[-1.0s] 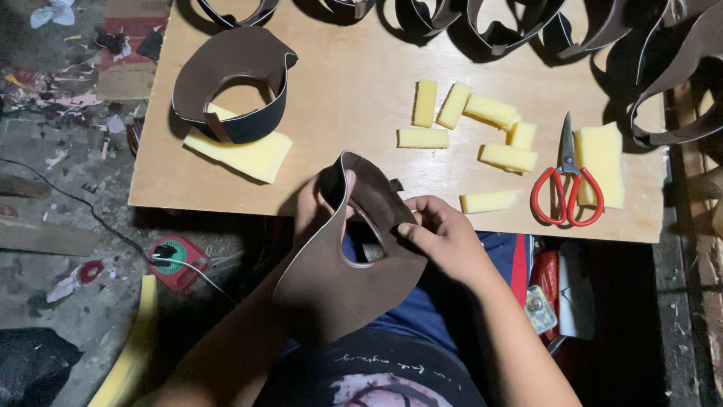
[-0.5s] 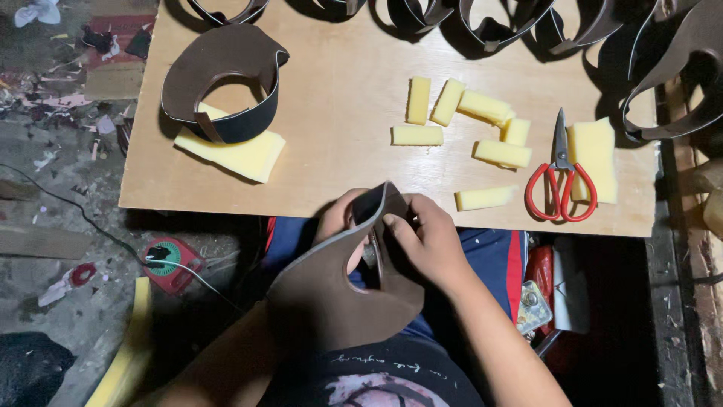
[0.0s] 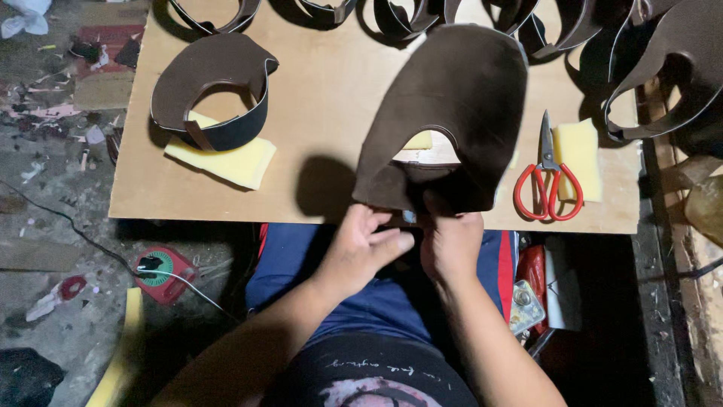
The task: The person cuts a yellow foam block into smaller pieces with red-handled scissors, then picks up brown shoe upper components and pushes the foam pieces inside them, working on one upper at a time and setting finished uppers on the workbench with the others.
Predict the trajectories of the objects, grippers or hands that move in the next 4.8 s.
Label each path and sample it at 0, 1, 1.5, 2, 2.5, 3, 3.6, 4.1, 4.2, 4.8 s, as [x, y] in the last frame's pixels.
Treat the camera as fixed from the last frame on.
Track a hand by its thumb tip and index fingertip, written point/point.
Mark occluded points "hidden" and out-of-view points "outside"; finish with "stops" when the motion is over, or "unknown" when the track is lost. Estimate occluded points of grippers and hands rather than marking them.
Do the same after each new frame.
brown and black shoe upper: [446, 124] [442, 172] [380, 135] [329, 126] [377, 99] [482, 173] [501, 131] [394, 194] [394, 197] [374, 228]
left hand: [401, 235]/[390, 202] [371, 197]/[379, 177] [348, 194]/[352, 174] [322, 189]/[334, 193] [357, 170]/[366, 190] [429, 167]/[430, 136] [400, 191]/[409, 172] [377, 182]/[382, 161] [377, 178]/[384, 157] [378, 151]/[377, 139]
right hand: [429, 197]/[437, 183] [426, 205]/[438, 179] [617, 208]/[687, 128] outside outside [454, 175]/[453, 171] [443, 173]/[436, 168] [405, 180]/[401, 168] [404, 175]/[402, 169] [411, 175]/[411, 160]

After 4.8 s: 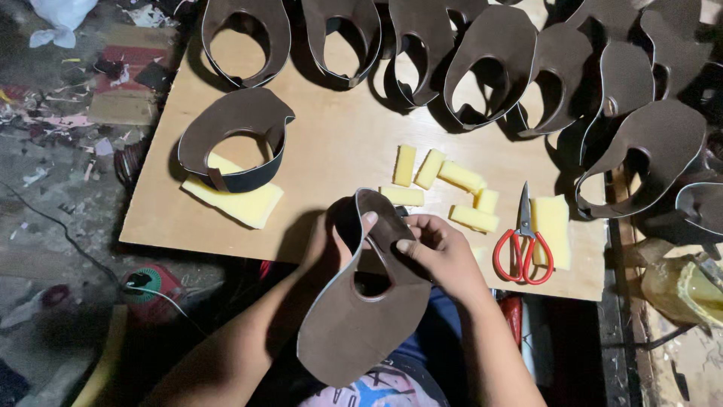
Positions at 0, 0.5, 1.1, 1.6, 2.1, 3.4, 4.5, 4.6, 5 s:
brown and black shoe upper: [364, 288] [355, 311] [345, 301] [424, 206] [421, 219] [376, 178] [459, 265] [494, 220] [405, 199]
left hand: [374, 222]/[374, 210] [367, 234]/[367, 230] [376, 247]/[381, 240] [385, 242]/[389, 229] [371, 232]/[380, 215] [406, 282]/[408, 270] [403, 274]/[420, 273] [395, 257]/[404, 255] [380, 249]/[383, 241]
right hand: [401, 245]/[402, 230] [390, 261]/[391, 257] [389, 251]/[394, 252] [414, 234]/[419, 222] [401, 230]/[398, 229] [432, 225]/[434, 216] [398, 351]/[405, 334] [413, 324]/[412, 313] [404, 306]/[397, 292]

